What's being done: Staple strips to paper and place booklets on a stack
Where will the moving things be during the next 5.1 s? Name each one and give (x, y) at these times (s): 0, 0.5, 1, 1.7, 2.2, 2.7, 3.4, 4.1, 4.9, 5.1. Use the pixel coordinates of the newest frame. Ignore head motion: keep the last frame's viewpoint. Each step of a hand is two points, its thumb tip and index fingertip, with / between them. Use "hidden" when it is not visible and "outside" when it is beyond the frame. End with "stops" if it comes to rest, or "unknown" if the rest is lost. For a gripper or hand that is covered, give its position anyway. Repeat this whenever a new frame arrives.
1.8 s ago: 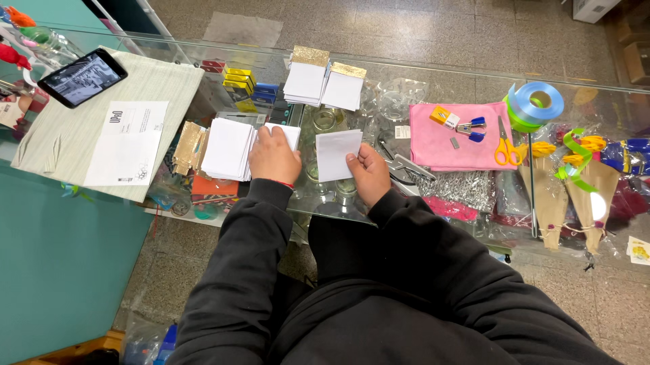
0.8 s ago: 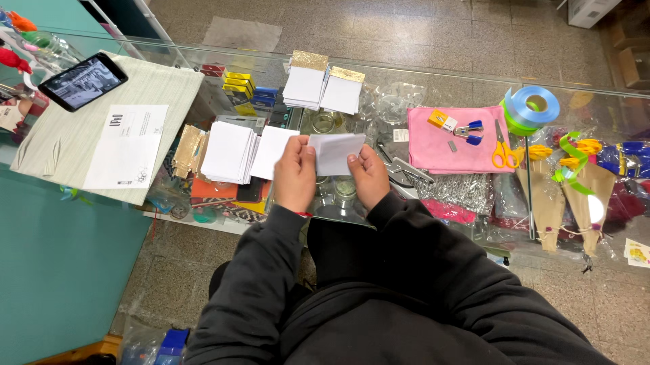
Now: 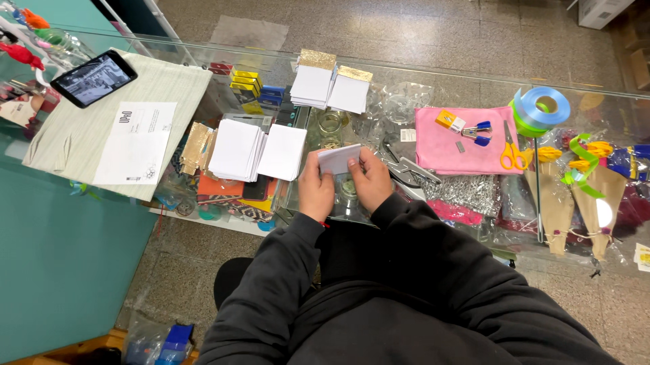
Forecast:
white paper sheet: (282, 152) (282, 152) (291, 148) (294, 152) (325, 151) (337, 157) hidden hidden hidden hidden
left hand: (326, 171)/(327, 152) (300, 161)/(291, 156) (282, 153)/(294, 128) (281, 146)/(288, 135) (309, 139)/(319, 138) (315, 136)/(331, 127) (318, 165)/(327, 133) (330, 167)/(332, 152) stops
right hand: (352, 160)/(349, 159) (355, 157)/(349, 155) (354, 158)/(348, 157) (352, 157)/(346, 157) (350, 160)/(344, 159) (361, 155)/(356, 146) (360, 155)/(357, 149) (359, 156)/(353, 144) (354, 163)/(344, 143) (357, 161)/(350, 154)

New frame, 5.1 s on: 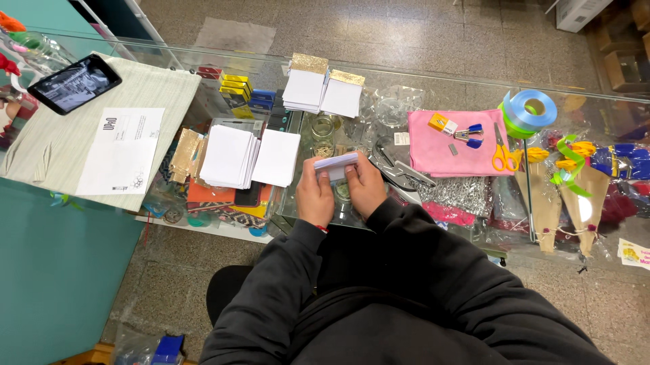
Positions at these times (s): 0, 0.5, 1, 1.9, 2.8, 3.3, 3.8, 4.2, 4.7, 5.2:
bundle of white paper sheets: (336, 164) (354, 154) (342, 158) (341, 161) (340, 162) (339, 162) (341, 159) (343, 154) (339, 158) (340, 159)
white paper sheet: (276, 157) (276, 157) (276, 157) (287, 159) (289, 159) (288, 162) (328, 152) hidden hidden hidden
left hand: (322, 172)/(323, 161) (321, 175)/(324, 161) (289, 170)/(284, 149) (279, 152)/(284, 138) (280, 156)/(278, 137) (277, 144)/(287, 137) (322, 151)/(329, 125) (335, 160)/(329, 137) (336, 165)/(332, 154) (326, 146)/(332, 148)
right hand: (351, 166)/(344, 159) (367, 158)/(364, 143) (359, 159)/(352, 148) (355, 160)/(348, 151) (354, 161)/(348, 153) (354, 162)/(347, 155) (354, 160)/(348, 147) (359, 159)/(357, 148) (354, 163)/(349, 150) (348, 165)/(345, 155)

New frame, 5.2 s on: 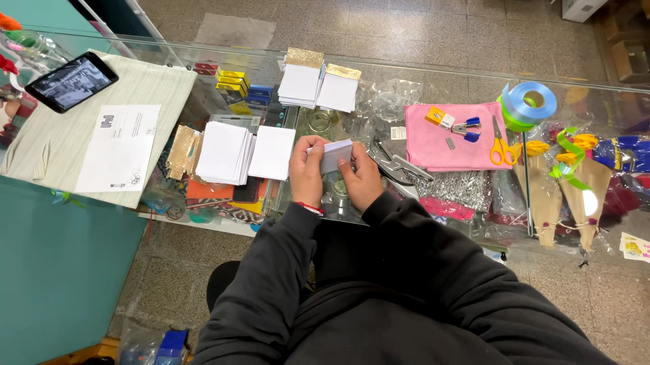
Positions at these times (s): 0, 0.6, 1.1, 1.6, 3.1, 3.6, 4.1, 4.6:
bundle of white paper sheets: (334, 155) (334, 156) (335, 155) (330, 155) (336, 156) (332, 156) (331, 160) (327, 168)
gold glitter strip: (183, 150) (183, 150) (183, 150) (183, 150) hidden (179, 146) (182, 122) (320, 137)
left hand: (318, 143)/(325, 144) (311, 139)/(326, 144) (329, 167)/(325, 152) (322, 165)/(320, 154) (194, 148)/(195, 137) (180, 163)/(172, 151) (176, 132)/(172, 123) (302, 141)/(306, 133)

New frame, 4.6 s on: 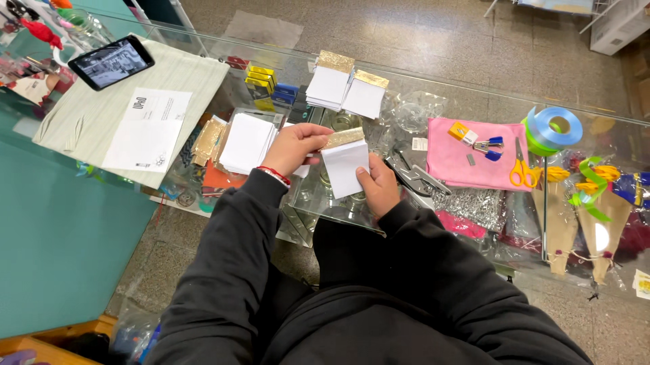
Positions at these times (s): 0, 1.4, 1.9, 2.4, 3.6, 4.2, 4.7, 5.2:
bundle of white paper sheets: (346, 168) (352, 161) (356, 163) (358, 164) (367, 170) (369, 171) (369, 170) (361, 154)
gold glitter strip: (344, 137) (328, 142) (330, 155) (330, 157) (340, 176) (341, 177) stops
left hand: (325, 140)/(329, 133) (331, 147)/(327, 148) (333, 159)/(329, 157) (337, 160)/(331, 171) (346, 169)/(351, 163) (349, 170)/(354, 165) (351, 171)/(355, 166) (347, 173)/(345, 160)
right hand: (359, 168)/(356, 164) (365, 161)/(366, 150) (369, 159)/(367, 153) (370, 157)/(371, 152) (336, 206)/(346, 154) (342, 203)/(349, 155) (342, 202)/(350, 155) (358, 174)/(360, 171)

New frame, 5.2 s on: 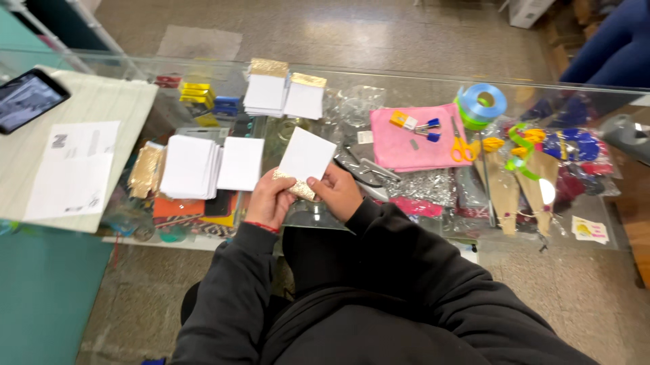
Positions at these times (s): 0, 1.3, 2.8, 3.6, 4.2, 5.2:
bundle of white paper sheets: (307, 158) (291, 137) (291, 128) (282, 133) (267, 142) (290, 140)
gold glitter strip: (296, 187) (313, 159) (309, 158) (303, 160) (294, 162) (300, 167)
black and silver stapler: (362, 179) (337, 174) (323, 175) (316, 176) (306, 176) (314, 180)
left hand: (297, 179)/(293, 166) (308, 158)/(299, 151) (317, 175)/(307, 155) (339, 188)/(326, 162) (276, 167)/(284, 175) (286, 165)/(282, 161)
right hand: (306, 178)/(308, 176) (333, 187)/(348, 168) (313, 181)/(323, 185) (308, 184)/(317, 186) (304, 192)/(315, 175) (311, 205)/(325, 170)

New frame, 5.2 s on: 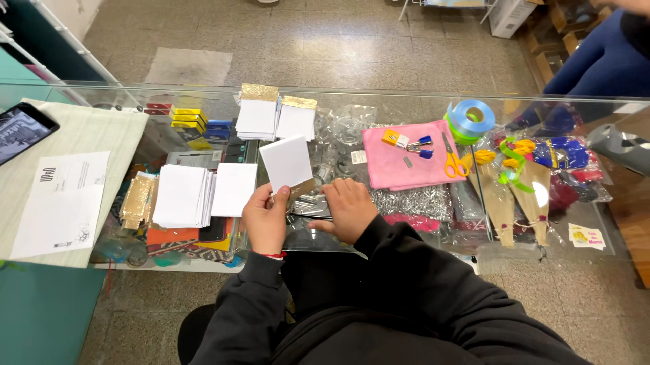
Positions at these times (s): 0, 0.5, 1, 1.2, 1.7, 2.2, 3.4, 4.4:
bundle of white paper sheets: (286, 163) (307, 180) (308, 153) (308, 128) (297, 122) (298, 123) (288, 131) (288, 131)
gold glitter strip: (298, 190) (295, 163) (292, 135) (304, 105) (300, 101) (301, 102) (291, 110) (291, 110)
left hand: (283, 189)/(279, 186) (291, 192)/(297, 184) (292, 193)/(274, 169) (298, 203)/(291, 186) (295, 206)/(296, 193) (295, 207)/(299, 197) (262, 212)/(268, 212) (222, 216)/(225, 214)
right hand: (310, 229)/(323, 193) (317, 196)/(315, 177) (315, 150)/(317, 144) (315, 123)/(320, 121) (304, 124)/(312, 131) (307, 117)/(317, 120) (264, 232)/(248, 195) (305, 220)/(298, 194)

